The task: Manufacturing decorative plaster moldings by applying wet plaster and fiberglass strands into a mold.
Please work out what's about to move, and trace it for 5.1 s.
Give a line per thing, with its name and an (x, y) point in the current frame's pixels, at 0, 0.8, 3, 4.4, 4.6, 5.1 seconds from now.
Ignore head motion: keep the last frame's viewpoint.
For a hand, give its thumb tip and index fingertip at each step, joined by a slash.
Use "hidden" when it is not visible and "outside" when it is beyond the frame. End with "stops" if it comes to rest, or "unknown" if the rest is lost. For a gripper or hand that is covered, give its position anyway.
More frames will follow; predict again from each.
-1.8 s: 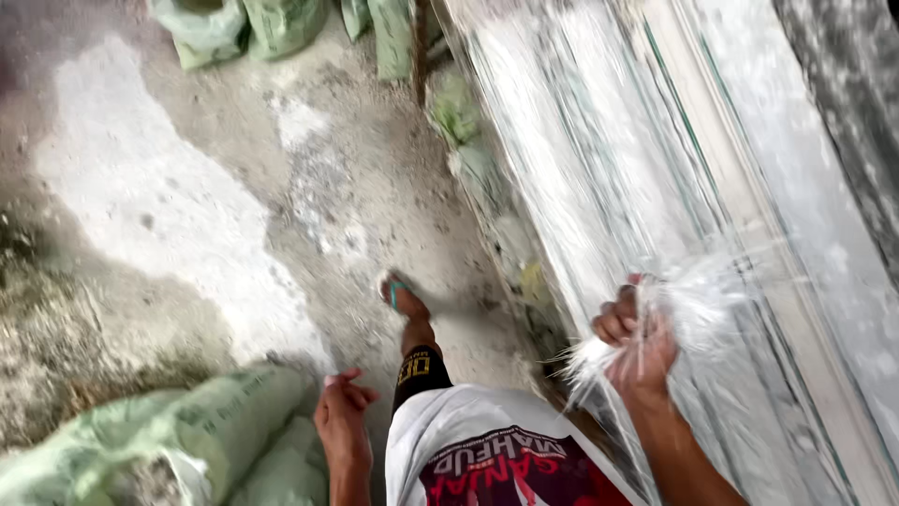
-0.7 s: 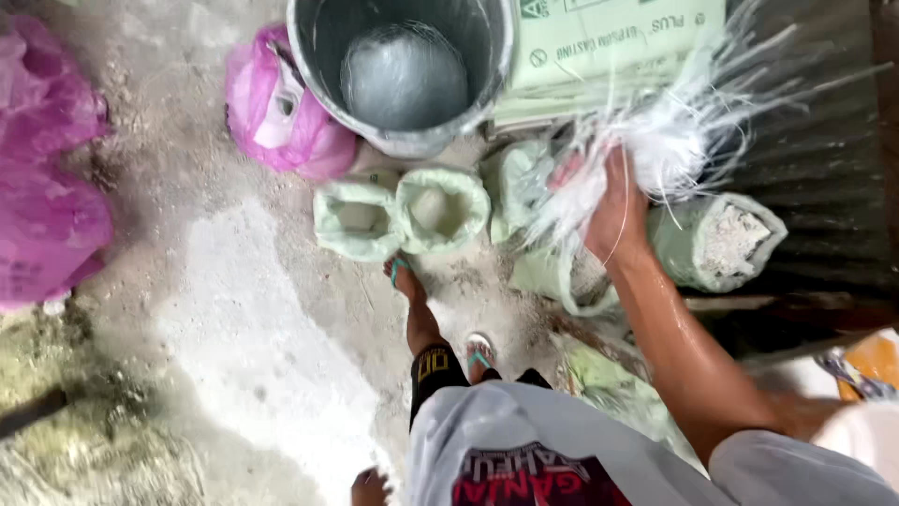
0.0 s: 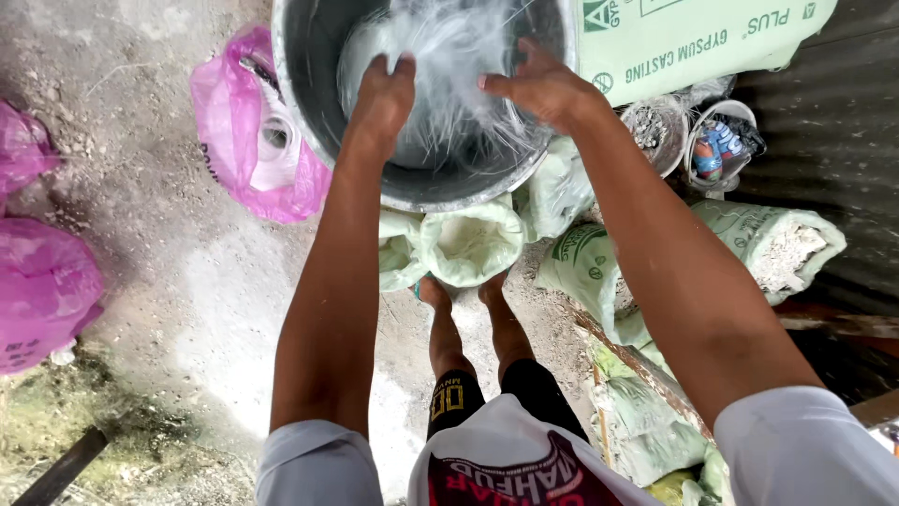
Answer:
bunch of white fiberglass strands: (449, 63) (554, 131) hidden hidden hidden hidden
left hand: (405, 45)/(384, 42) (622, 238)/(602, 252) outside outside outside outside
right hand: (477, 76)/(525, 36) (697, 295)/(650, 247) outside outside outside outside

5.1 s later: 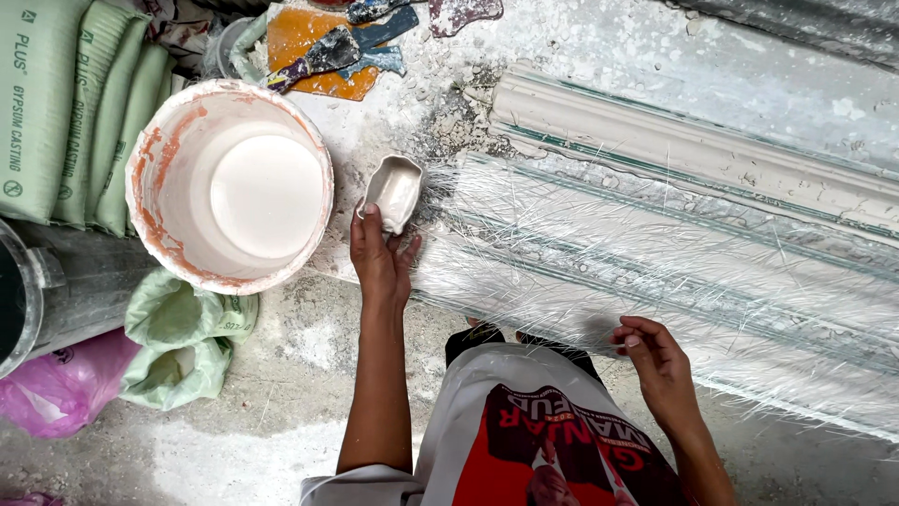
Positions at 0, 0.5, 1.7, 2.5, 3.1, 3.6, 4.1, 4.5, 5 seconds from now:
small plaster-coated scoop: (392, 193) (345, 201) (265, 194) (360, 136) (454, 175) (482, 182) (679, 234) outside outside
left hand: (370, 209)/(369, 201) (312, 230)/(336, 200) (273, 195)/(259, 186) (325, 148)/(323, 128) (435, 174)/(427, 153) (470, 185)/(460, 154) (666, 231)/(671, 201) outside outside
right hand: (632, 339)/(624, 323) (636, 333)/(629, 316) (627, 339)/(620, 322) (631, 343)/(626, 326) (652, 371)/(649, 355) (686, 393)/(682, 377) (830, 464)/(821, 445) outside outside

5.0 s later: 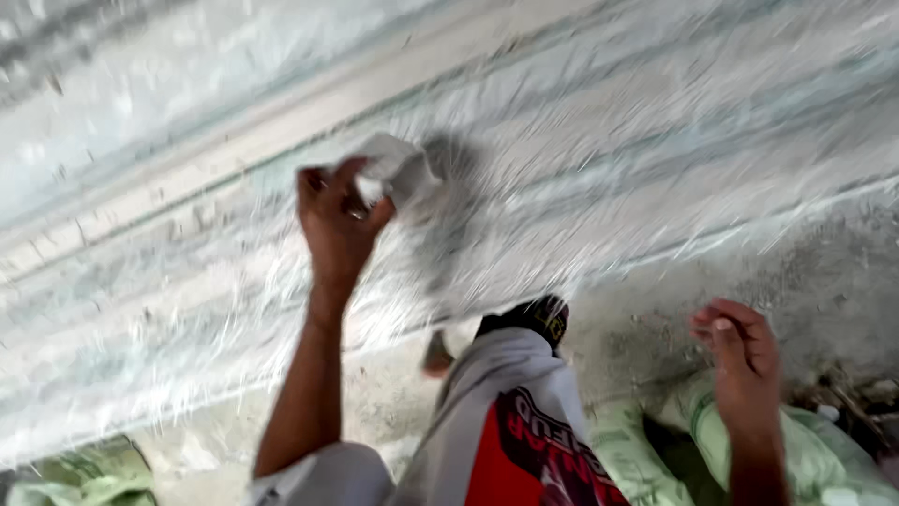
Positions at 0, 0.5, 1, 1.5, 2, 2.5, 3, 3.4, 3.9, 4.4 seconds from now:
small plaster-coated scoop: (393, 171) (734, 26) outside outside outside (694, 157) (316, 412) (57, 479) outside outside
left hand: (381, 192)/(360, 161) (727, 75)/(736, 19) outside outside outside (702, 186)/(649, 177) (316, 439)/(295, 419) outside/(51, 485) outside outside
right hand: (722, 319)/(714, 301) outside outside outside outside outside (498, 255)/(485, 250) (251, 338)/(253, 331) (160, 403)/(165, 392) (39, 462)/(46, 451)

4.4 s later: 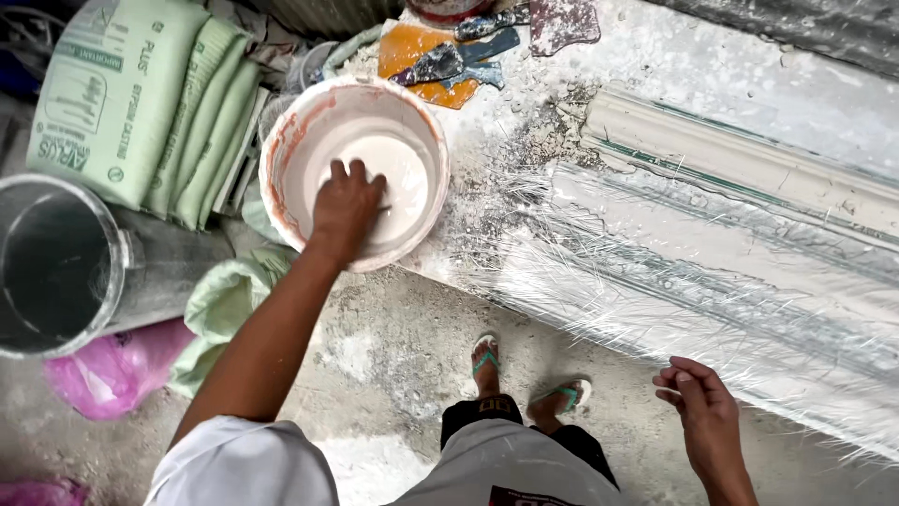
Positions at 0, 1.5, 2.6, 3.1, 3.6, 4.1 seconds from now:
small plaster-coated scoop: (371, 204) (505, 269) outside outside outside outside
left hand: (382, 207)/(371, 178) (492, 274)/(488, 244) outside outside outside outside
right hand: (684, 374)/(672, 362) (656, 400)/(649, 383) outside outside outside outside

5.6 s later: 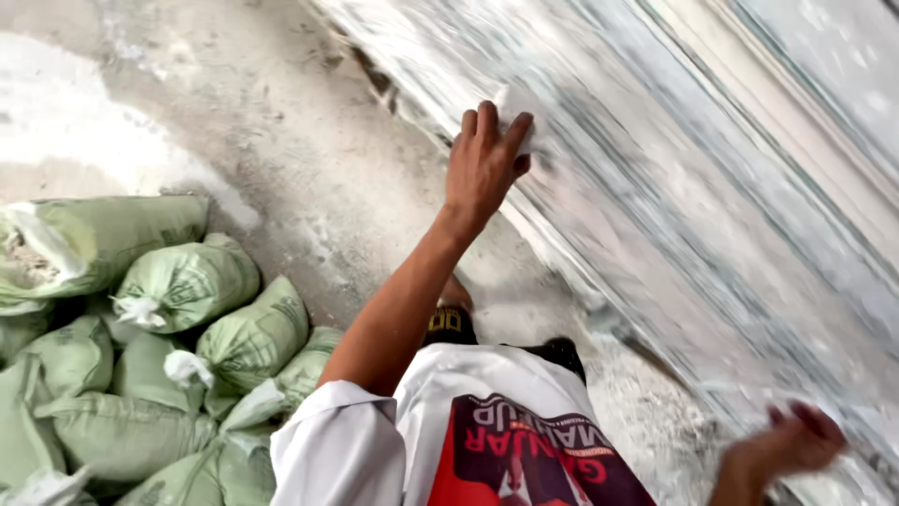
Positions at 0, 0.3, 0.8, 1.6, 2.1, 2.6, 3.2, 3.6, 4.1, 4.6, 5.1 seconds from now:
small plaster-coated scoop: (506, 124) (380, 8) outside outside outside hidden hidden hidden hidden hidden hidden
left hand: (524, 171)/(531, 127) (386, 33)/outside outside outside outside unknown
right hand: (805, 431)/(826, 420) (533, 146)/(522, 139) outside outside outside outside outside outside (467, 7)/outside (665, 209)/(661, 156) (858, 399)/(854, 346)

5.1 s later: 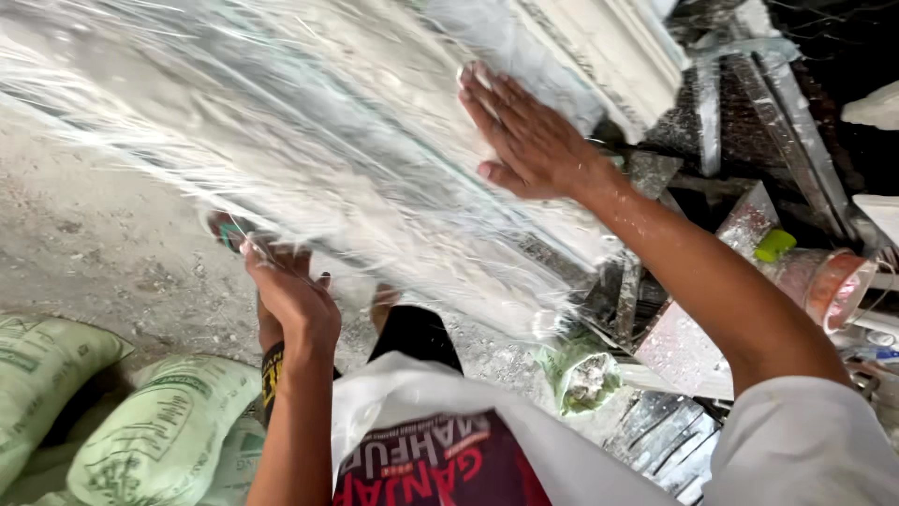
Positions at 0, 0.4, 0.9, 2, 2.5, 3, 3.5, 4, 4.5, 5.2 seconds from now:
left hand: (245, 247)/(259, 227) (291, 244)/(296, 234) (308, 253)/(309, 236) outside outside unknown
right hand: (480, 169)/(463, 92) (558, 237)/(549, 176) (457, 166)/(460, 108) unknown

